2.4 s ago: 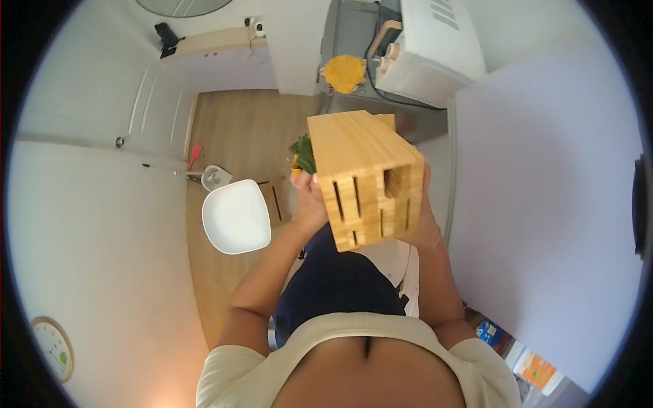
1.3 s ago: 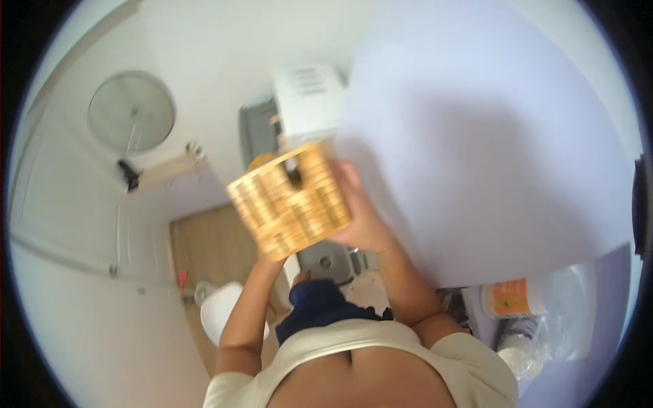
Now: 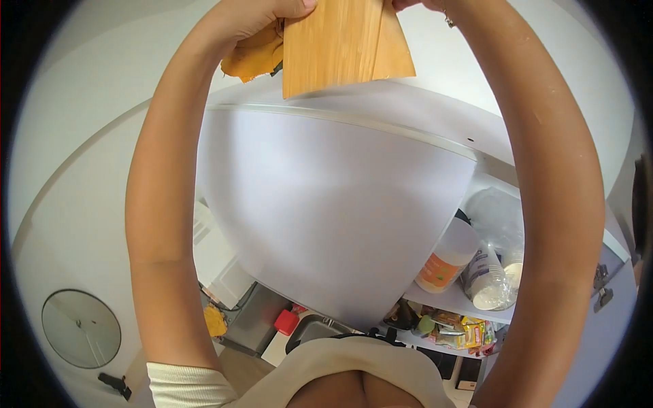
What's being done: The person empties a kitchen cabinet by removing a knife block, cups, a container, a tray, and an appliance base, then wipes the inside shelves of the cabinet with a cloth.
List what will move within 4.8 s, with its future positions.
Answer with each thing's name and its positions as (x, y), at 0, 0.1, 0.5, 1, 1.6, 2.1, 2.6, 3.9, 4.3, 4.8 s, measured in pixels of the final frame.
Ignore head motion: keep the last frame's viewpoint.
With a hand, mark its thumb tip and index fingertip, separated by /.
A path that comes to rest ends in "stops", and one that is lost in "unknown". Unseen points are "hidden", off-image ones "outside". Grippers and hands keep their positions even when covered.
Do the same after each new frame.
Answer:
wooden knife block: (342, 43) (355, 45) (359, 54) (366, 64) stops
yellow and green cloth: (252, 56) (270, 52) (281, 49) (207, 63) (437, 296) (432, 330) (446, 344) (425, 325) (433, 322) (445, 321)
left hand: (320, 1)/(317, 1) (330, 9)/(329, 8) (349, 15)/(346, 13) (195, 35)/(179, 18) (438, 322)/(435, 309) (431, 341)/(432, 332) (440, 351)/(447, 342) (430, 293)/(430, 298) (432, 302)/(432, 303) (438, 293)/(439, 288)
right hand: outside outside outside/(396, 3) (512, 53)/(515, 37) (504, 347)/(505, 345) (511, 340)/(513, 335) (535, 307)/(550, 305) (536, 319)/(538, 310) (533, 321)/(530, 321) (538, 306)/(532, 301)

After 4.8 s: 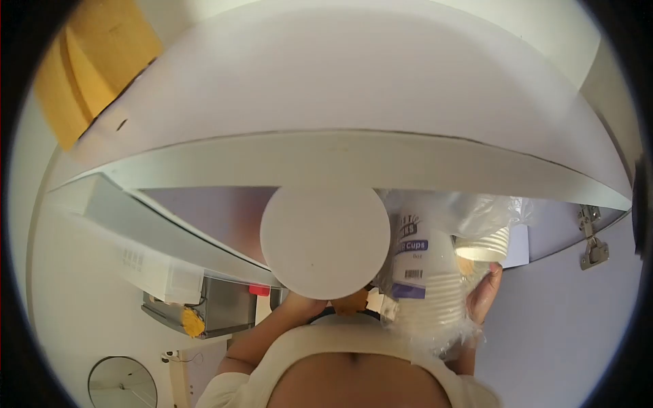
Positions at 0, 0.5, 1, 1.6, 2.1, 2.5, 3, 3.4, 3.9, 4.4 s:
yellow and green cloth: (350, 302) (347, 298) (344, 295) (342, 301) (354, 307) (366, 314) (369, 310) (366, 314) (339, 320) (324, 321)
clear plastic bag: (485, 212) (485, 212) (485, 212) (485, 212) (485, 212) (485, 212) (467, 143) (519, 176) (580, 257) (569, 270)
left hand: (330, 271)/(335, 259) (341, 275)/(352, 268) (335, 273)/(346, 269) (338, 283)/(340, 264) (365, 293)/(372, 283) (377, 289)/(390, 291) (381, 275)/(398, 281) (378, 278)/(393, 293) (353, 310)/(374, 310) (340, 312)/(361, 311)
right hand: (494, 256)/(483, 248) (484, 262)/(472, 252) (483, 262)/(471, 253) (487, 277)/(470, 267) (472, 285)/(482, 268) (464, 236)/(498, 194) (514, 169)/(525, 156) (565, 229)/(564, 213) (567, 317)/(570, 292) (563, 331)/(568, 308)

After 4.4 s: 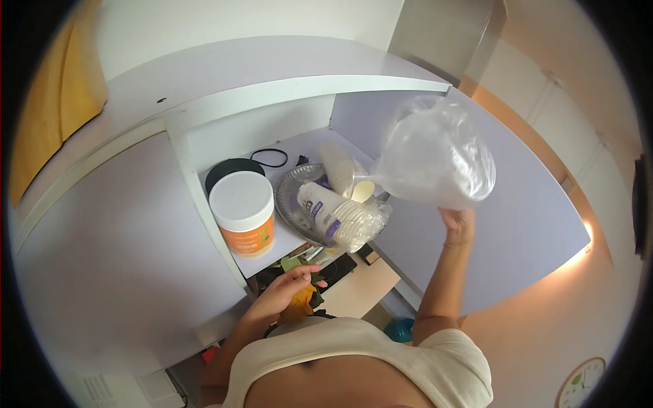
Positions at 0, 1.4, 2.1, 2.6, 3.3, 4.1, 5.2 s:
clear plastic bag: (437, 151) (271, 28) stops
stack of paper cups in open sleeve: (348, 173) (348, 173) (406, 151) (448, 45) (345, 26) (346, 42) (354, 48)
stack of paper cups wrapped in plastic: (341, 216) (341, 216) (341, 216) (341, 216) (341, 216) (341, 216) (502, 112)
right hand: (463, 177)/(455, 168) (401, 120)/(403, 93) (418, 173)/(417, 161) (457, 69)/(463, 42) (336, 12)/(345, 3) (347, 38)/(368, 15) (514, 120)/(532, 82)

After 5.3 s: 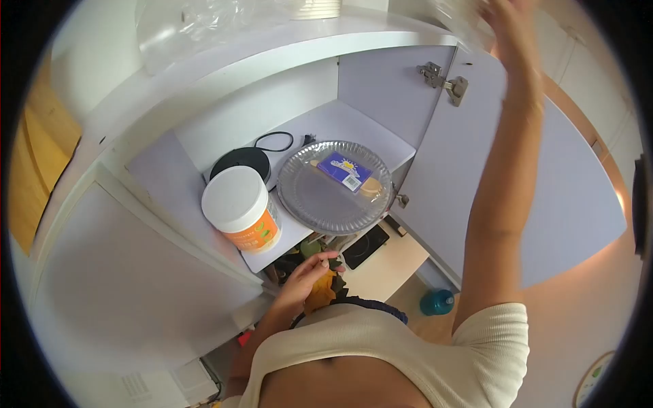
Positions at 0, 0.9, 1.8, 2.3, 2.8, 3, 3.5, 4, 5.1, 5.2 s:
yellow and green cloth: (323, 288) (309, 289) (336, 288) (338, 301) (336, 299) (336, 299) (332, 302) (334, 304) (317, 309) (316, 307)
white container with orange label: (242, 208) (242, 209) (451, 214) (423, 279) (413, 291) (411, 292) (411, 293) (411, 305) (370, 294) (358, 287)
left hand: (326, 263)/(337, 254) (319, 289)/(314, 255) (342, 282)/(346, 269) (341, 291)/(346, 280) (339, 286)/(342, 277) (339, 288)/(342, 278) (335, 291)/(338, 283) (337, 294)/(339, 284) (321, 306)/(322, 295) (320, 305)/(322, 294)

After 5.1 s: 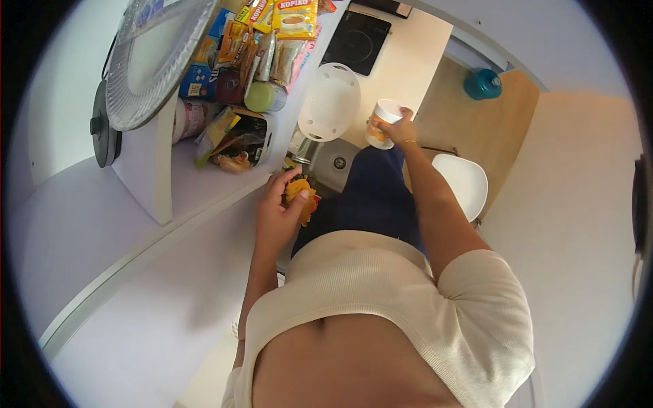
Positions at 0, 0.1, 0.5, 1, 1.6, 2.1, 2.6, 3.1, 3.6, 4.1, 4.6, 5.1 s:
yellow and green cloth: (300, 198) (298, 196) (285, 189) (274, 176) (285, 148) (279, 169) (292, 143) (312, 163) (299, 175) (294, 166) (287, 154) (280, 141)
white container with orange label: (385, 123) (357, 116) (317, 131) (241, 164) stops
foil tray with purple-labeled packet: (158, 53) (158, 53) (158, 53) (158, 53) (158, 53) hidden (445, 31) (410, 86) (392, 106) (365, 107) (367, 124) (454, 75)
left hand: (304, 191)/(299, 171) (303, 190)/(299, 170) (292, 184)/(286, 165) (274, 175)/(261, 152) (289, 148)/(270, 120) (279, 164)/(267, 139) (281, 130)/(279, 114) (281, 115)/(313, 131) (311, 102)/(325, 105) (298, 126)/(285, 127) (296, 140)/(281, 147) (319, 137)/(261, 83)
right hand: (377, 123)/(404, 110) (359, 116)/(383, 104) (350, 126)/(353, 125) (362, 112)/(362, 112) outside/(292, 2) unknown

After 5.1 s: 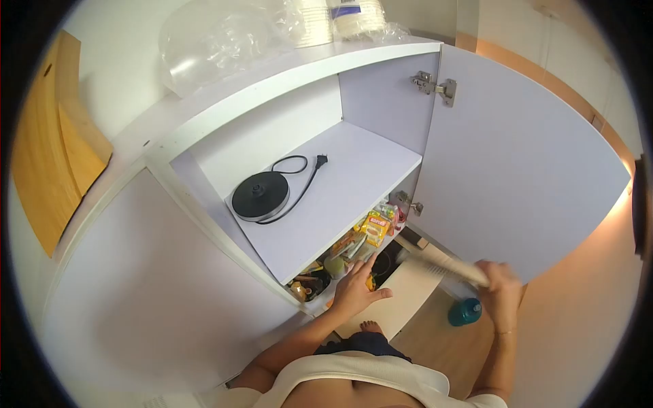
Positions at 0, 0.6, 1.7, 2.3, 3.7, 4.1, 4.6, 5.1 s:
yellow and green cloth: (369, 283) (358, 313) (335, 317) (343, 280) (307, 183) (310, 186) (321, 188) (363, 169)
foil tray with purple-labeled packet: (441, 265) (432, 268) (95, 215) (94, 205) (94, 205) (94, 205) (94, 205) hidden
black kettle base with cord: (260, 196) (260, 196) (260, 196) (260, 196) (261, 192) (257, 188) (261, 172) (305, 200)
left hand: (387, 287)/(375, 256) (368, 297)/(368, 270) (347, 304)/(341, 285) (346, 278)/(335, 259) (253, 192)/(249, 201) (261, 183)/(246, 199) (265, 174)/(243, 181) (322, 248)/(286, 229)
right hand: (478, 280)/(481, 267) (474, 289)/(478, 268) (167, 61)/(190, 11) (343, 283)/(335, 251) (297, 173)/(285, 177) (300, 177)/(286, 178) (309, 180)/(291, 180) (360, 155)/(340, 151)

